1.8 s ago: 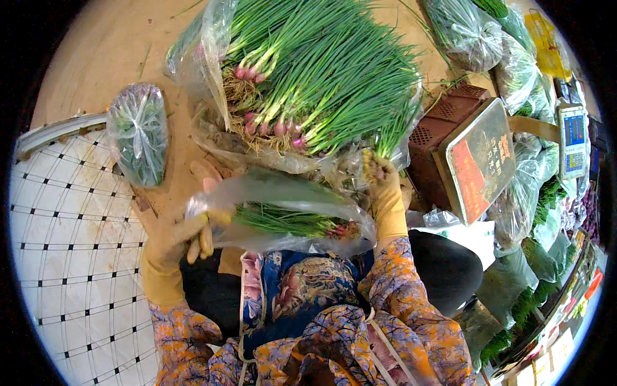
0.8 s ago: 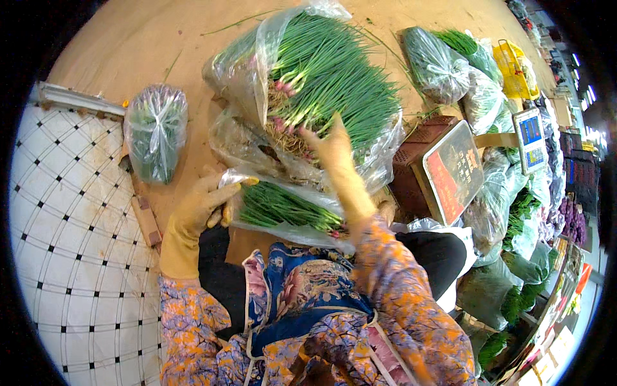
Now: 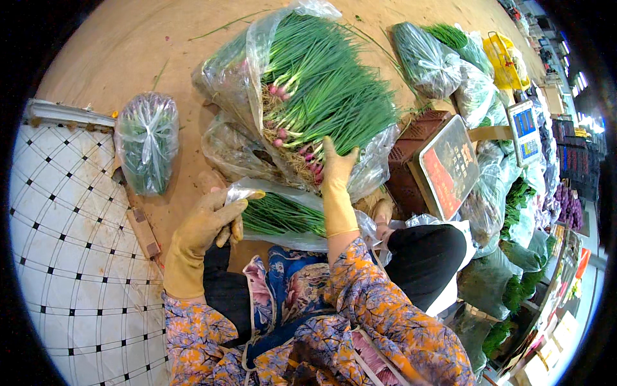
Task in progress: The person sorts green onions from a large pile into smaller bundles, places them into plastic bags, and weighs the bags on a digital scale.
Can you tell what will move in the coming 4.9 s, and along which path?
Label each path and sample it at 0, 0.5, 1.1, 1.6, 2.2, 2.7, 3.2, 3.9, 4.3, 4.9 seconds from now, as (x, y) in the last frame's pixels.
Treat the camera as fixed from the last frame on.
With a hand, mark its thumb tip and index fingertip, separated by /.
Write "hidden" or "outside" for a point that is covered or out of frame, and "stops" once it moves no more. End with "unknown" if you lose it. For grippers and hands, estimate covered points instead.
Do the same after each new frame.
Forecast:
clear plastic bag of green onions: (287, 214) (294, 207) (297, 204) (304, 201) (284, 205) (285, 201) (295, 199) (276, 206) (280, 207) (282, 214)
bunch of green onions: (349, 135) (354, 133) (351, 146) (363, 162) (322, 149) (277, 206) hidden hidden hidden hidden
bunch of green onions: hidden hidden hidden hidden hidden hidden (357, 156) (350, 132) (370, 136) (281, 201)
left hand: (243, 202)/(255, 199) (252, 197)/(262, 197) (252, 187)/(263, 185) (243, 175)/(255, 176) (230, 160)/(252, 159) (222, 180)/(237, 171) (239, 203)/(252, 203) (237, 207)/(253, 205) (238, 189)/(252, 183) (226, 187)/(241, 182)
right hand: (328, 141)/(350, 145) (320, 128)/(348, 149) (325, 154)/(336, 155) (343, 176)/(343, 167) (332, 210)/(317, 186) (308, 222)/(303, 202) (328, 166)/(327, 172) (341, 142)/(337, 143) (363, 150)/(348, 151) (302, 200)/(304, 190)

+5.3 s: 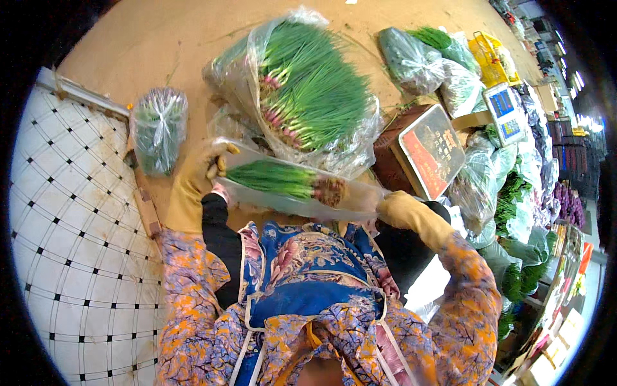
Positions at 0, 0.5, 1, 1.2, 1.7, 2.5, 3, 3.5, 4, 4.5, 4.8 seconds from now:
clear plastic bag of green onions: (294, 185) (469, 168) (467, 158) (465, 155) (454, 143) (463, 159) (467, 156) (477, 148) stops
bunch of green onions: hidden hidden hidden hidden hidden (452, 153) (457, 151) (511, 154) (318, 31) (300, 59) hidden
left hand: (236, 143)/(245, 150) (515, 60)/(510, 57) (459, 126)/(455, 122) (450, 125)/(449, 120) (453, 117)/(449, 105) (495, 124)/(493, 125) (461, 117)/(460, 115) (501, 197)/(492, 172) (311, 98)/(299, 74) (284, 103)/(282, 73) (278, 110)/(285, 85)
right hand: (386, 210)/(381, 208) (547, 209)/(555, 199) (507, 197)/(507, 195) (509, 193)/(509, 190) (486, 132)/(486, 125) (469, 170)/(466, 162) (472, 165)/(472, 158) (499, 192)/(500, 181) (442, 192)/(441, 171) (504, 184)/(505, 177) (467, 169)/(463, 165)

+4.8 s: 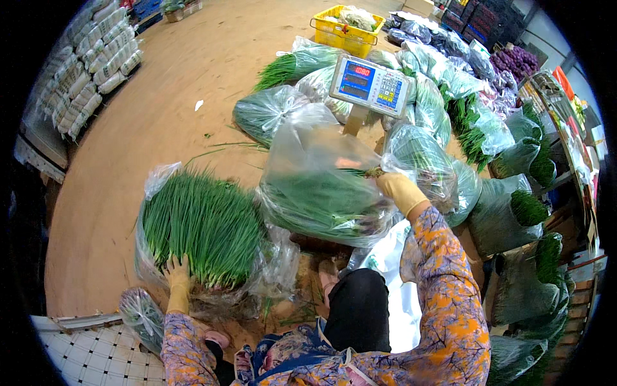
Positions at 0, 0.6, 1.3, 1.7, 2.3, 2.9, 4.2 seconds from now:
clear plastic bag of green onions: (323, 191) (323, 191) (323, 191) (323, 191) (323, 191) (327, 193) (359, 213)
small bunch of green onions: (359, 174) (349, 176) (358, 143) (395, 122) (167, 180) hidden hidden
left hand: (192, 278)/(182, 255) (268, 233)/(268, 210) (376, 203)/(364, 174) (350, 202)/(349, 193) (186, 228)/(173, 215) (259, 204)/(249, 182) (349, 205)/(326, 163)
right hand: (374, 178)/(370, 177) (365, 178)/(364, 177) (384, 157)/(375, 155) (414, 140)/(406, 133) (292, 228)/(295, 204) (373, 170)/(387, 161) (445, 235)/(433, 228)

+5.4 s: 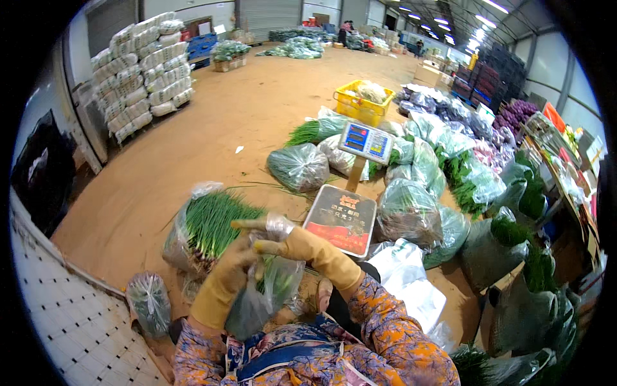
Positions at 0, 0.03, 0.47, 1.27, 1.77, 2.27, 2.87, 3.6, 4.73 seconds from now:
clear plastic bag of green onions: (265, 288) (262, 294) (249, 318) (225, 316) (251, 318) (181, 300) (129, 326) (137, 320) (137, 320)
left hand: (261, 245)/(271, 234) (256, 255)/(266, 244) (241, 318)/(240, 319) (242, 303)/(248, 301) (251, 321)/(239, 308) (168, 294)/(166, 287) (156, 330)/(150, 332) (233, 305)/(229, 298) (381, 310)/(378, 309)
right hand: (255, 246)/(241, 220) (251, 255)/(237, 232) (268, 300)/(272, 300) (253, 297)/(251, 302) (281, 322)/(285, 320) (241, 272)/(236, 262) (283, 259)/(278, 250) (393, 330)/(402, 329) (384, 318)/(384, 307)

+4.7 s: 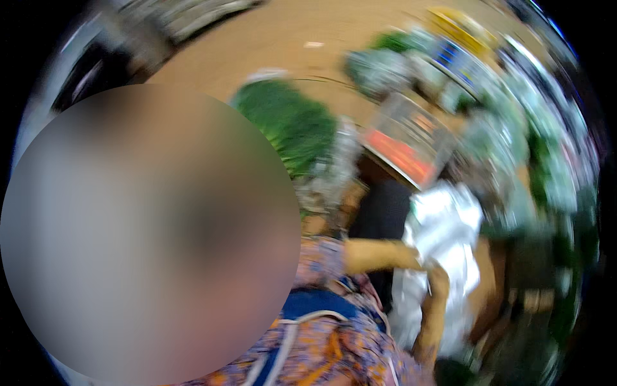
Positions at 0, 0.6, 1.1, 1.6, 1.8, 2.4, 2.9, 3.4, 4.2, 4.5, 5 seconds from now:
clear plastic bag: (424, 289) (436, 268) (277, 133) (284, 185) (282, 189) (374, 183) (330, 170) (327, 157) (305, 147) (287, 160) (260, 191)
left hand: (419, 267)/(416, 263) (420, 262)/(422, 253) (238, 166)/(243, 156) (250, 206)/(249, 186) (245, 202)/(244, 186) (323, 177)/(330, 171) (294, 155)/(299, 145) (282, 149)/(285, 138) (231, 159)/(230, 155) (239, 175)/(249, 173) (246, 149)/(239, 138)
right hand: (417, 276)/(423, 264) (421, 262)/(426, 257) (411, 207)/(410, 207) (332, 167)/(320, 173) (315, 172)/(318, 175) (321, 169)/(328, 178) (340, 172)/(348, 169) (418, 147)/(417, 145) (397, 115)/(386, 96) (307, 194)/(302, 190) (294, 164)/(290, 167)

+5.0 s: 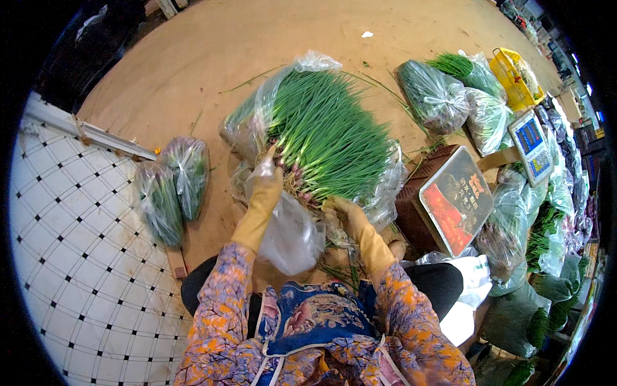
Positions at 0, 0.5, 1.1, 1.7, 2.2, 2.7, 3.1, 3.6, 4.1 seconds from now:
clear plastic bag: (287, 232) (280, 223) (290, 219) (308, 232) (278, 259) (292, 250) (295, 250) (282, 240) (304, 228)
bunch of green onions: (323, 159) (308, 140) (338, 157) (402, 171) (270, 242) (319, 245) (301, 243) (310, 239) (319, 236)
bunch of green onions: hidden hidden hidden hidden hidden hidden (330, 174) (323, 157) (359, 165)
left hand: (275, 168)/(265, 149) (293, 168)/(275, 151) (327, 210)/(317, 183) (282, 227)/(288, 212) (173, 227)/(193, 211) (222, 212)/(218, 214) (266, 241)/(264, 248) (263, 219)/(252, 223) (289, 213)/(266, 197)
right hand: (332, 201)/(324, 200) (310, 165)/(304, 176) (318, 186)/(315, 180) (394, 192)/(376, 169) (311, 253)/(308, 236) (343, 257)/(345, 250) (329, 199)/(328, 199) (298, 168)/(300, 177) (350, 177)/(339, 178)

